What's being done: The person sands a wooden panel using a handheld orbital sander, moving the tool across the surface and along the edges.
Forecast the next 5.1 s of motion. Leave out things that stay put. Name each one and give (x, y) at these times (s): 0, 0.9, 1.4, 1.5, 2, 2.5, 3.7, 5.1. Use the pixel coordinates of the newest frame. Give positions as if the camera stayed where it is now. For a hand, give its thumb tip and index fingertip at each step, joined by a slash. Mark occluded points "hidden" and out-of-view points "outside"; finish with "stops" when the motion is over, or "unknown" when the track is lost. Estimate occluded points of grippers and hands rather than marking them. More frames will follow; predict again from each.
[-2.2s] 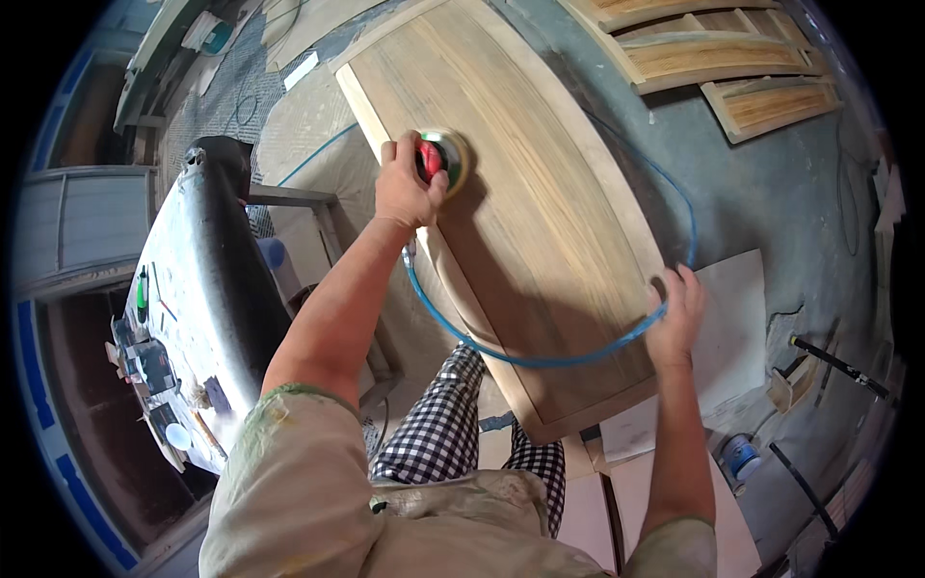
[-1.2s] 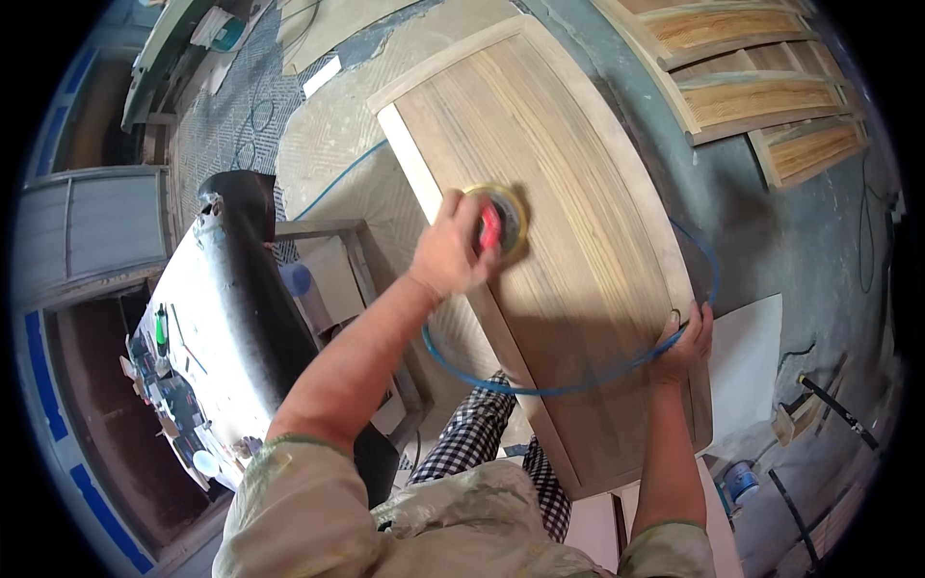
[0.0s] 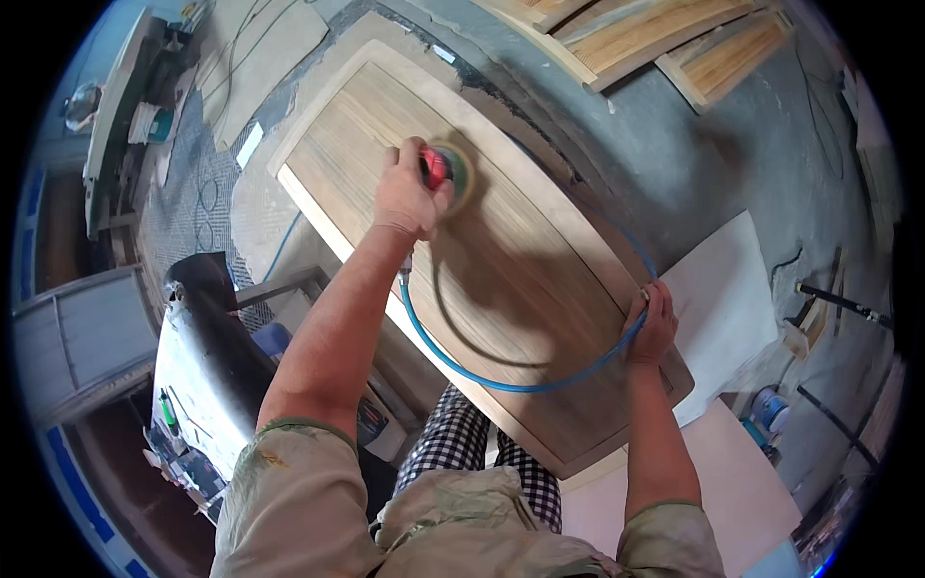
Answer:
red and yellow orbital sander: (439, 169) (457, 144) (397, 117) (373, 95) (364, 159) (336, 178) (356, 216) (597, 320)
blue air hose: (556, 386) (538, 366) (522, 328) (508, 320) (532, 333) (536, 326) (538, 337) (625, 434)
left hand: (443, 182)/(425, 148) (451, 164)/(444, 118) (396, 124)/(385, 95) (377, 108)/(367, 85) (368, 173)/(346, 144) (344, 193)/(320, 170) (358, 240)/(336, 200) (606, 351)/(619, 317)
right hand: (637, 299)/(647, 288) (628, 282)/(639, 272) (595, 246)/(609, 237) (580, 243)/(594, 235) (599, 240)/(612, 231) (604, 238)/(613, 233) (608, 239)/(619, 232) (671, 388)/(671, 362)

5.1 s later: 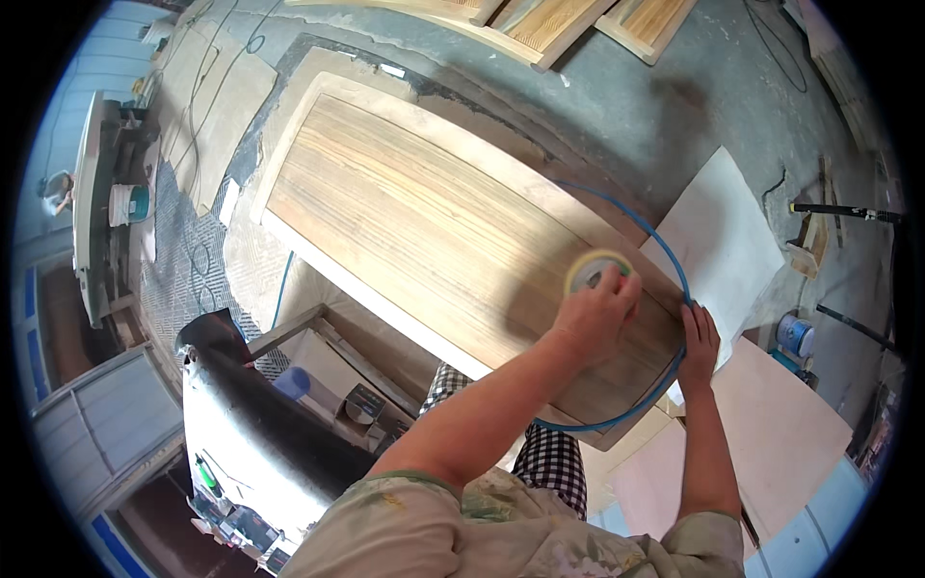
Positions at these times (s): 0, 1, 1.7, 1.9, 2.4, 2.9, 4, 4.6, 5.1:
red and yellow orbital sander: (600, 283) (612, 249) (361, 83) (323, 90) (313, 71) (324, 66) (385, 168) (506, 308) (301, 217)
blue air hose: (658, 390) (629, 396) (504, 287) (488, 287) (496, 258) (484, 256) (540, 341) (249, 274) (240, 264)
left hand: (617, 312)/(621, 275) (627, 271)/(629, 243) (365, 93)/(349, 66) (330, 89)/(311, 74) (319, 71)/(298, 54) (326, 72)/(308, 51) (383, 161)/(366, 151) (470, 332)/(467, 316) (268, 414)/(242, 404)
right hand: (692, 333)/(685, 308) (655, 350)/(673, 329) (638, 315)/(673, 312) (632, 313)/(667, 309) (636, 319)/(671, 315) (641, 317)/(677, 314) (650, 302)/(685, 305) (515, 331)/(500, 294) (316, 222)/(289, 198)

